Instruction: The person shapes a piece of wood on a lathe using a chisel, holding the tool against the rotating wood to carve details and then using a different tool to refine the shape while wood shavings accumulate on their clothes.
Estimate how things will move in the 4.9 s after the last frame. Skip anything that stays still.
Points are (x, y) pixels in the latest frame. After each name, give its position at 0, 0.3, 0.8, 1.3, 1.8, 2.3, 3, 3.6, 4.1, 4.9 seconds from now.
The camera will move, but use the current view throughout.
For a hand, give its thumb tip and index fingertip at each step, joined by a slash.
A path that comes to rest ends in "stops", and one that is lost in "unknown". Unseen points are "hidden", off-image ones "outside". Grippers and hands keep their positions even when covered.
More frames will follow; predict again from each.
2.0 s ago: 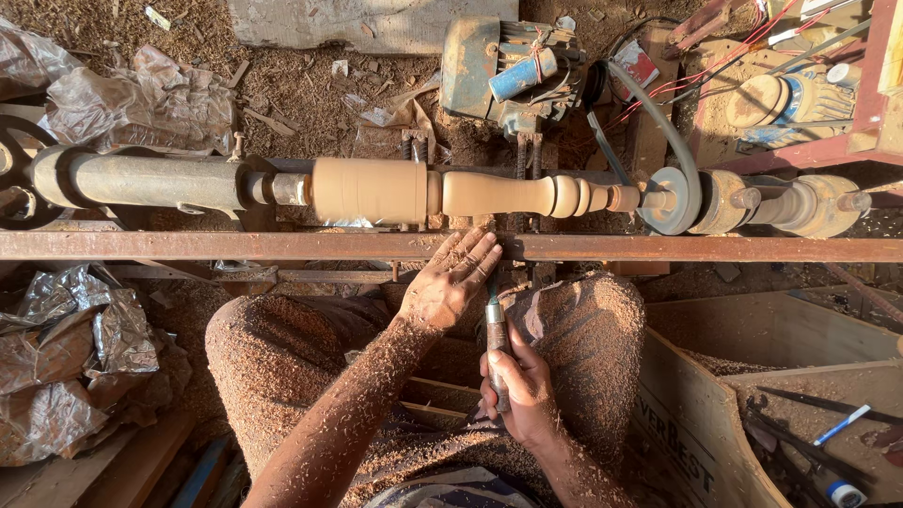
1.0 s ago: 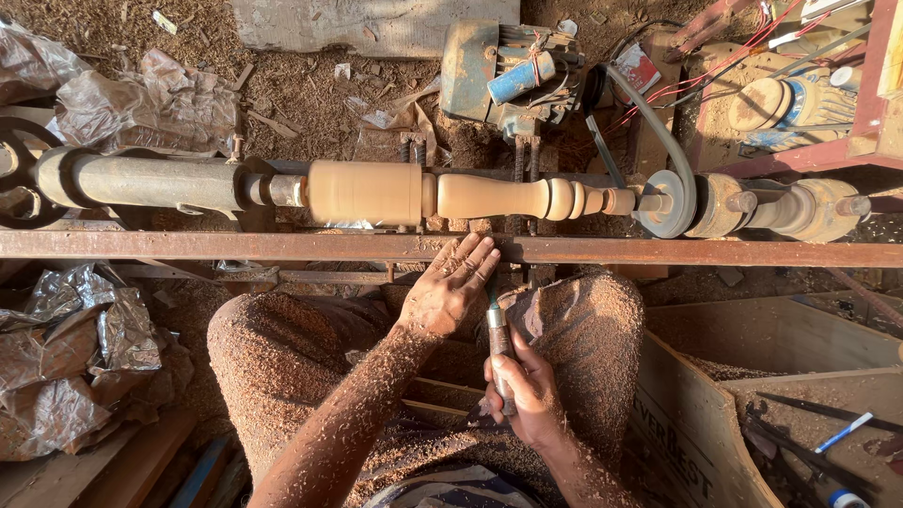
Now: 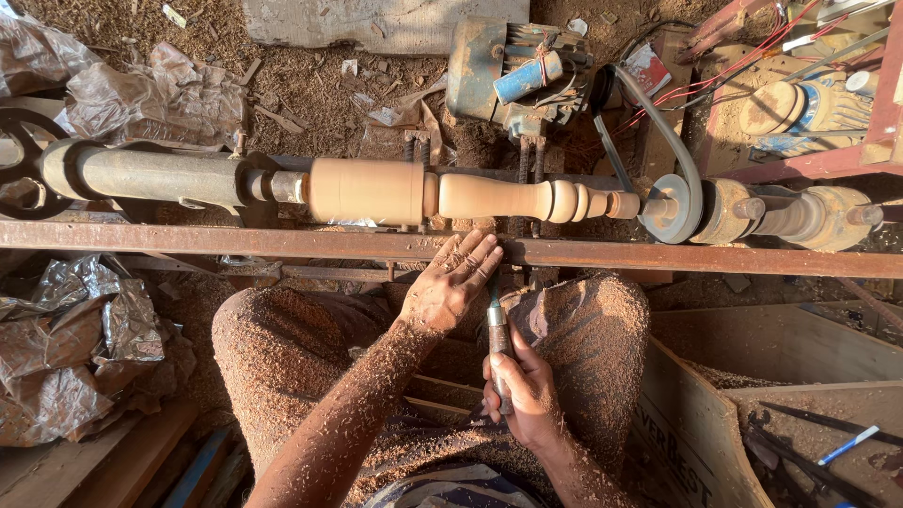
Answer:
wood-handled flat chisel: (497, 317) (498, 316) (501, 315) (496, 318) (483, 318) (477, 316) (465, 316) (458, 313) (465, 312) (479, 309)
left hand: (475, 284)/(500, 245) (476, 283)/(501, 242) (478, 283)/(504, 242) (471, 286)/(498, 244) (459, 285)/(487, 246) (453, 283)/(482, 244) (441, 280)/(473, 243) (436, 273)/(467, 238) (444, 275)/(474, 239) (452, 278)/(485, 238)
right hand: (497, 358)/(507, 313) (500, 357)/(506, 310) (502, 356)/(510, 309) (496, 357)/(505, 310) (483, 357)/(492, 312) (475, 356)/(486, 312) (459, 356)/(474, 312) (452, 353)/(470, 309) (460, 351)/(478, 307) (474, 350)/(489, 306)

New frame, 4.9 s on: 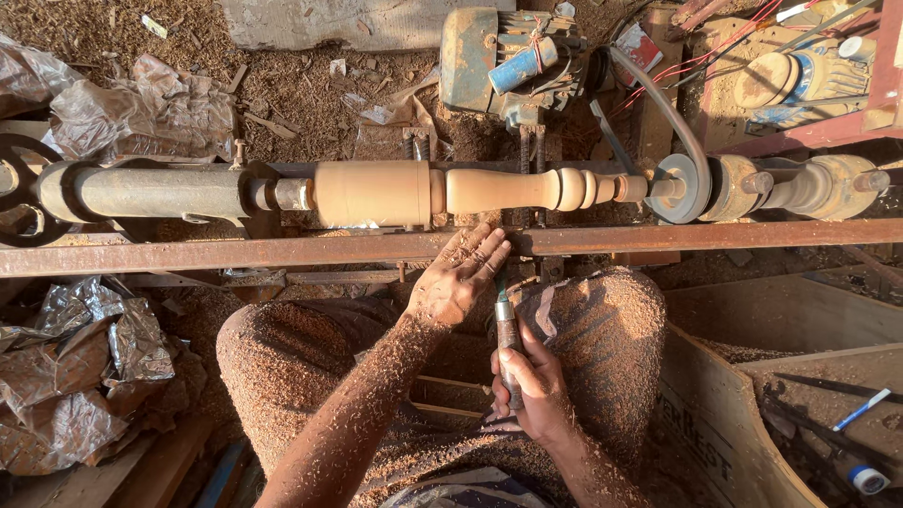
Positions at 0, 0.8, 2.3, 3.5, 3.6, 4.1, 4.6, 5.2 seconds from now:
wood-handled flat chisel: (505, 312) (514, 310) (450, 314) (406, 307) (401, 306) (381, 302) (371, 302) (369, 294)
left hand: (474, 283)/(505, 241) (489, 279)/(514, 239) (429, 276)/(461, 240) (410, 277)/(435, 255) (402, 281)/(432, 254) (389, 283)/(419, 252) (379, 286)/(417, 250) (385, 270)/(417, 259)
right hand: (505, 354)/(514, 308) (517, 352)/(521, 307) (442, 355)/(460, 310) (380, 340)/(401, 305) (372, 338)/(390, 306) (345, 327)/(377, 291) (339, 316)/(384, 294) (335, 314)/(371, 290)

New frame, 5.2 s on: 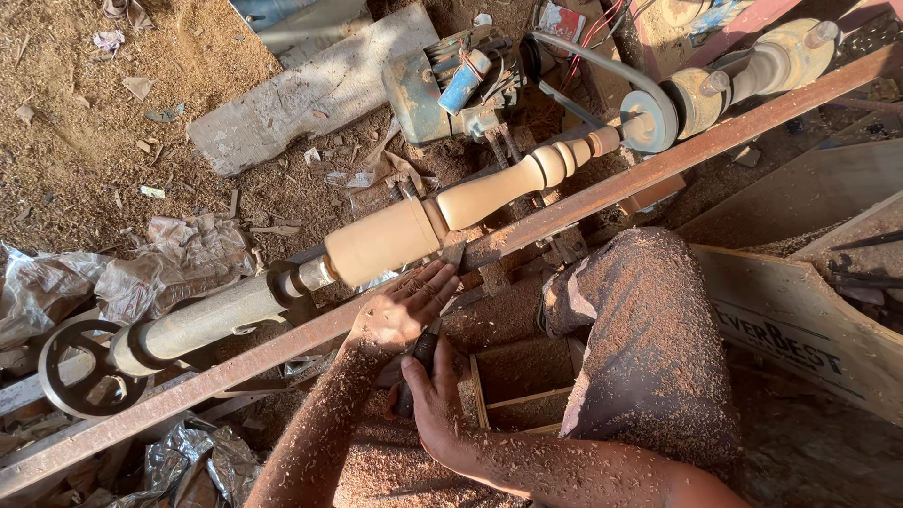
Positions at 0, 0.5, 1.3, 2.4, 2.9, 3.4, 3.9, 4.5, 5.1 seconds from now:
wood-handled flat chisel: (432, 330) (440, 328) (482, 317) (527, 300) (533, 298) (537, 294) (540, 291) (546, 286) (555, 285)
left hand: (436, 303)/(460, 279) (443, 306)/(459, 266) (469, 291)/(477, 257) (501, 279)/(502, 240) (504, 282)/(506, 238) (510, 278)/(510, 236) (512, 275)/(514, 231) (521, 268)/(521, 232) (527, 268)/(530, 228)
right hand: (410, 360)/(433, 327) (421, 355)/(444, 324) (479, 355)/(483, 317) (543, 335)/(533, 292) (548, 333)/(538, 291) (552, 330)/(542, 287) (557, 326)/(546, 285) (564, 320)/(549, 281) (574, 318)/(559, 279)

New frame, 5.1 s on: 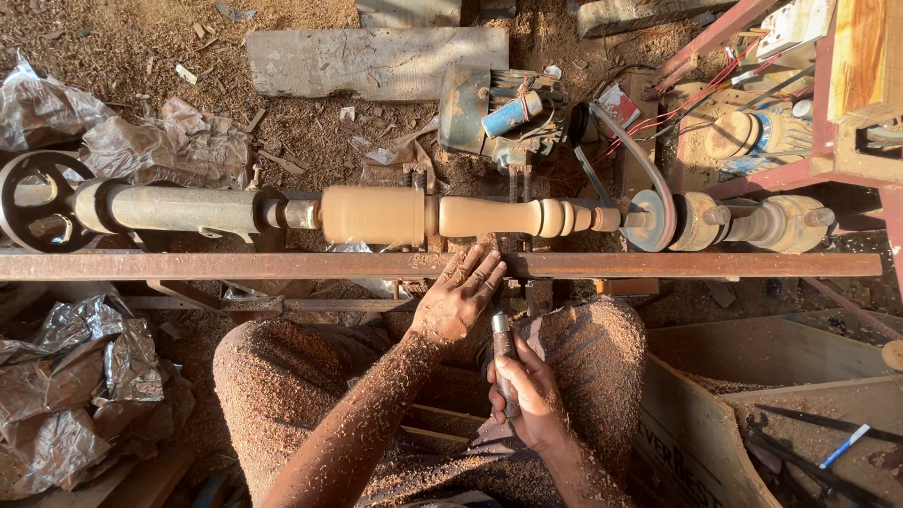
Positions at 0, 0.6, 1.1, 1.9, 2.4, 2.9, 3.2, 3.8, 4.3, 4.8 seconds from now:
wood-handled flat chisel: (501, 325) (637, 337) (708, 346) (667, 342) (655, 344) (517, 323) (525, 318) (535, 311) (546, 311) (563, 308)
left hand: (484, 298)/(503, 264) (462, 335)/(456, 337) (495, 218)/(495, 171) (517, 198)/(483, 161) (504, 225)/(510, 179) (475, 300)/(498, 264) (514, 295)/(527, 257) (521, 285)/(533, 248) (534, 284)/(545, 247) (543, 285)/(552, 247)
right hand: (502, 361)/(507, 322) (605, 371)/(626, 336) (677, 379)/(700, 343) (648, 386)/(652, 346) (642, 388)/(640, 350) (519, 362)/(530, 319) (526, 351)/(536, 312) (535, 345)/(543, 310) (552, 344)/(555, 312) (574, 342)/(573, 309)

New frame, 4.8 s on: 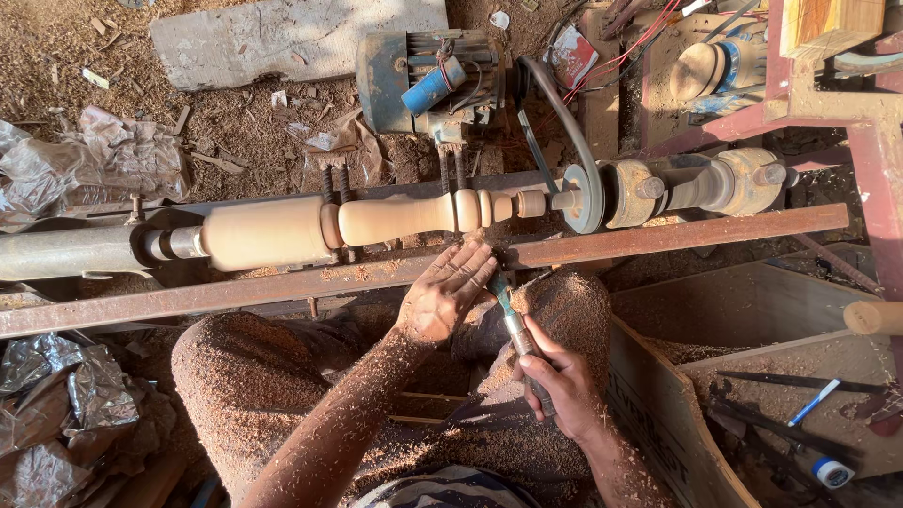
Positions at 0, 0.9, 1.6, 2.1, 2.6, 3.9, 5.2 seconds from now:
wood-handled flat chisel: (514, 323) (543, 307) (554, 296) (555, 291) (554, 291) (521, 316) (461, 328)
left hand: (490, 299)/(495, 259) (509, 286)/(504, 250) (521, 281)/(509, 246) (520, 282)/(507, 246) (517, 281)/(510, 248) (492, 290)/(497, 254) (450, 303)/(463, 269)
right hand: (526, 360)/(530, 316) (569, 340)/(555, 299) (587, 324)/(567, 285) (589, 319)/(568, 282) (588, 319)/(567, 281) (537, 353)/(533, 309) (456, 367)/(475, 324)

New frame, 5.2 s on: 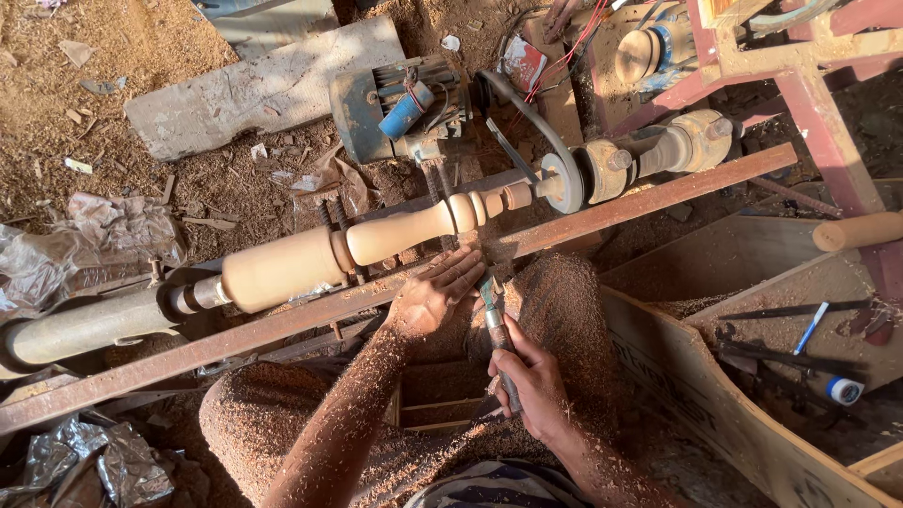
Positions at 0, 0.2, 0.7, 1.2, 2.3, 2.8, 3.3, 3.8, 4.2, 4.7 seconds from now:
wood-handled flat chisel: (494, 319) (490, 322) (466, 327) (442, 327) (412, 326) (410, 327) (416, 327) (429, 320) (442, 312) (465, 300)
left hand: (477, 299)/(484, 263) (473, 302)/(481, 265) (446, 295)/(466, 270) (429, 296)/(446, 271) (404, 300)/(427, 274) (400, 301)/(428, 279) (407, 298)/(430, 274) (418, 288)/(433, 266) (428, 284)/(437, 254) (446, 283)/(451, 243)
right hand: (497, 355)/(505, 313) (492, 359)/(501, 317) (462, 367)/(479, 324) (433, 366)/(457, 328) (389, 362)/(425, 327) (383, 363)/(425, 329) (393, 366)/(429, 328) (417, 361)/(444, 324) (434, 352)/(455, 311) (467, 340)/(479, 296)

